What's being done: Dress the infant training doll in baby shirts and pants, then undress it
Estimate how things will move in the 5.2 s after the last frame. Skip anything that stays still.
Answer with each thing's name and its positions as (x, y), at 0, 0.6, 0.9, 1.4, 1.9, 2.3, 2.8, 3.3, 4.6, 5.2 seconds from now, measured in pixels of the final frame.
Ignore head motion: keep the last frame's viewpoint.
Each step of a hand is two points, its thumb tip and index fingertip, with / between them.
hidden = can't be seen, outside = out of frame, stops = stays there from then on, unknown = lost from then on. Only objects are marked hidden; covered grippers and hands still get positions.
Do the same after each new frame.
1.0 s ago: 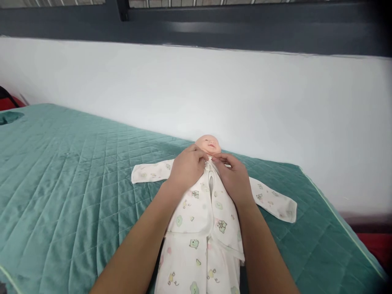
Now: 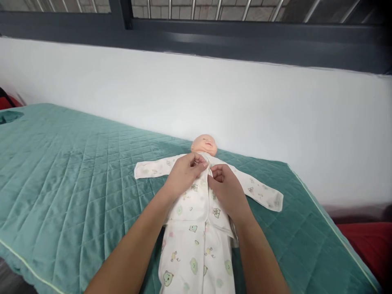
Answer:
white printed baby shirt: (203, 194) (203, 193) (203, 192) (201, 194) (200, 194) (200, 194) (203, 192) (203, 193) (203, 191) (206, 186)
left hand: (208, 164)/(207, 167) (207, 166)/(209, 166) (206, 167)/(208, 165) (207, 168)/(206, 164) (203, 173)/(202, 163) (201, 174)/(203, 163) (207, 164)/(213, 158) (206, 165)/(210, 155) (196, 169)/(199, 166) (205, 190)/(207, 193)
right hand: (209, 175)/(211, 171) (215, 168)/(210, 167) (210, 170)/(208, 168) (203, 176)/(209, 169) (202, 178)/(206, 170) (203, 178)/(205, 169) (218, 169)/(216, 167) (211, 169)/(209, 159) (215, 181)/(218, 186) (214, 193)/(212, 193)

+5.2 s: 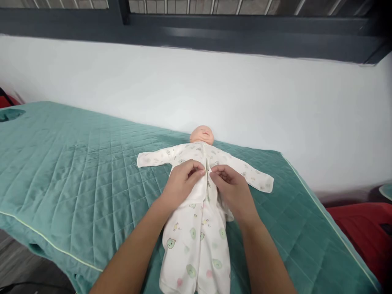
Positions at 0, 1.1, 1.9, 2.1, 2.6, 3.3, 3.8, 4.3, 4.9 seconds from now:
left hand: (203, 170)/(204, 173) (204, 173)/(201, 169) (205, 173)/(203, 162) (205, 173)/(200, 163) (202, 173)/(198, 165) (201, 172)/(198, 168) (187, 168)/(192, 164) (168, 206)/(173, 194) (188, 206)/(189, 205)
right hand: (211, 172)/(209, 174) (201, 180)/(204, 172) (198, 182)/(203, 173) (198, 183)/(201, 173) (198, 186)/(196, 169) (204, 177)/(199, 171) (213, 174)/(203, 170) (234, 193)/(227, 180) (259, 191)/(265, 184)

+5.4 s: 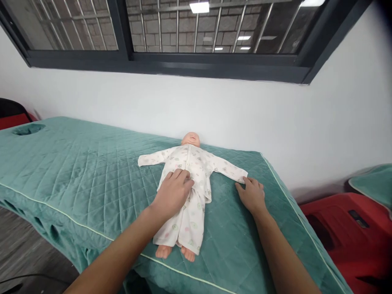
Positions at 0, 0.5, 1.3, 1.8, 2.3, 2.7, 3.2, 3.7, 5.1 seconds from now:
white printed baby pants: (185, 220) (185, 220) (185, 220) (185, 220) (180, 212) (178, 214) (184, 211) (184, 213) (181, 216)
left hand: (186, 186)/(192, 184) (148, 171)/(150, 159) (134, 161)/(141, 153) (134, 176)/(136, 163) (159, 241)/(161, 235) (146, 245)/(148, 249) (168, 250)/(180, 238) (175, 247)/(183, 240) (157, 255)/(164, 246)
right hand: (239, 182)/(243, 177) (238, 181)/(244, 174) (237, 180)/(241, 175) (224, 203)/(228, 188) (176, 243)/(172, 235) (178, 249)/(173, 250) (199, 252)/(201, 234) (200, 257)/(198, 256) (187, 262)/(176, 253)

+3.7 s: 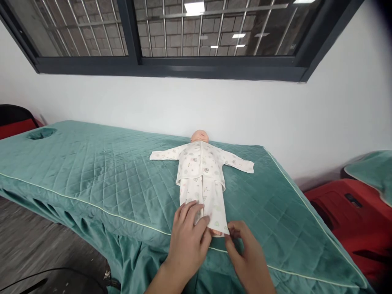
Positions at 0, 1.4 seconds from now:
left hand: (204, 225)/(210, 220) (188, 234)/(194, 226)
right hand: (225, 232)/(223, 232) (214, 237)/(206, 230)

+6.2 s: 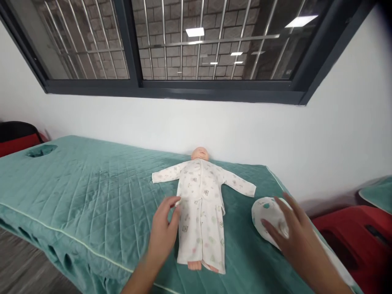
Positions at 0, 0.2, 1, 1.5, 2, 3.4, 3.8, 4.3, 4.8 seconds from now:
left hand: (179, 206)/(183, 199) (194, 166)/(197, 161) (199, 162)/(205, 159) (200, 162)/(205, 160) (202, 165)/(205, 168) (204, 166)/(204, 168) (204, 163)/(201, 171) (202, 178)/(204, 180) (202, 179)/(203, 180)
right hand: (256, 213)/(261, 194) (218, 180)/(221, 169) (205, 165)/(203, 162) (205, 165)/(203, 161) (206, 173)/(205, 169) (207, 172)/(204, 168) (207, 172)/(209, 166) (204, 178)/(207, 165) (202, 179)/(205, 166)

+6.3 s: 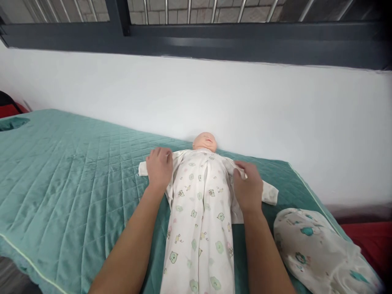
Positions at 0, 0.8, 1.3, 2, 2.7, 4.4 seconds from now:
white printed baby shirt: (232, 176) (233, 180) (167, 178) (170, 182) (173, 184) (240, 196)
infant training doll: (205, 143) (205, 143) (205, 143) (213, 143) (212, 146) (205, 145)
left hand: (171, 154)/(172, 153) (165, 156)/(170, 152) (167, 155)/(168, 150) (160, 158)/(167, 154) (167, 163)/(171, 151) (237, 174)/(238, 170)
right hand: (240, 171)/(236, 162) (240, 166)/(238, 161) (173, 161)/(171, 158) (178, 160)/(180, 157) (176, 158)/(177, 150) (248, 171)/(242, 172)

